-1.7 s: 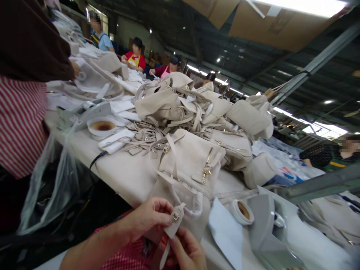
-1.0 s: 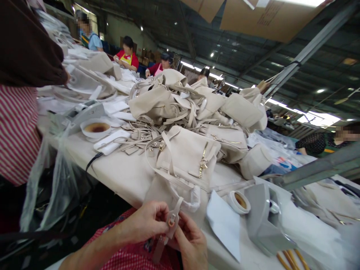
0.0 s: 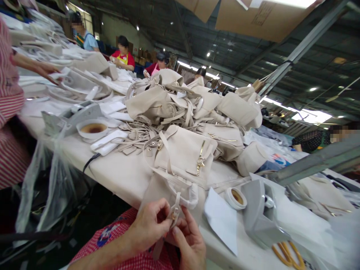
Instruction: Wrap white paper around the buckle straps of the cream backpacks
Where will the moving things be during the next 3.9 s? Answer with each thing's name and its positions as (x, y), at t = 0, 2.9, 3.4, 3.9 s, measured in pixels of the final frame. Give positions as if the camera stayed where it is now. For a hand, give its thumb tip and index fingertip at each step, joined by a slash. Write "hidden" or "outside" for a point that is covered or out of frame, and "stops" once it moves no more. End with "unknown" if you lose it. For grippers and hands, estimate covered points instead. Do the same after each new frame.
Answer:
cream backpack with gold buckle strap: (179, 165) (185, 161) stops
left hand: (171, 221)/(168, 222) (187, 179)/(189, 175) (188, 189)/(186, 188) (189, 181)/(187, 190)
right hand: (176, 227)/(182, 208) (185, 204)/(181, 182) unknown

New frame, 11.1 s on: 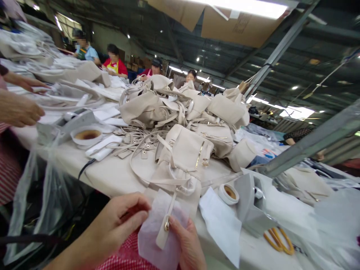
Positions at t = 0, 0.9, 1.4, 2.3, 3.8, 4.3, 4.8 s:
white wrapping paper sheet: (160, 232) (159, 225) (160, 223) (189, 225) (163, 224) (159, 223) (161, 213)
right hand: (171, 216)/(169, 209) (170, 201)/(171, 199) (167, 200)/(173, 189) unknown

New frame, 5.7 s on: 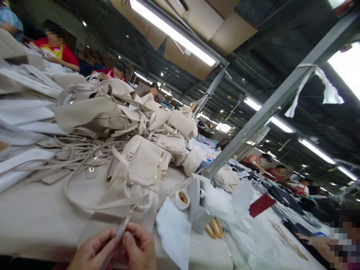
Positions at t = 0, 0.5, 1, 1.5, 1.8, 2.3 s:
white wrapping paper sheet: (116, 240) (115, 243) (113, 247) (111, 252) (108, 255) outside
right hand: (128, 229)/(125, 226) (208, 200)/(207, 211) (208, 233)/(208, 244) (120, 237)/(126, 253) (118, 236)/(124, 250) (112, 242)/(118, 257)

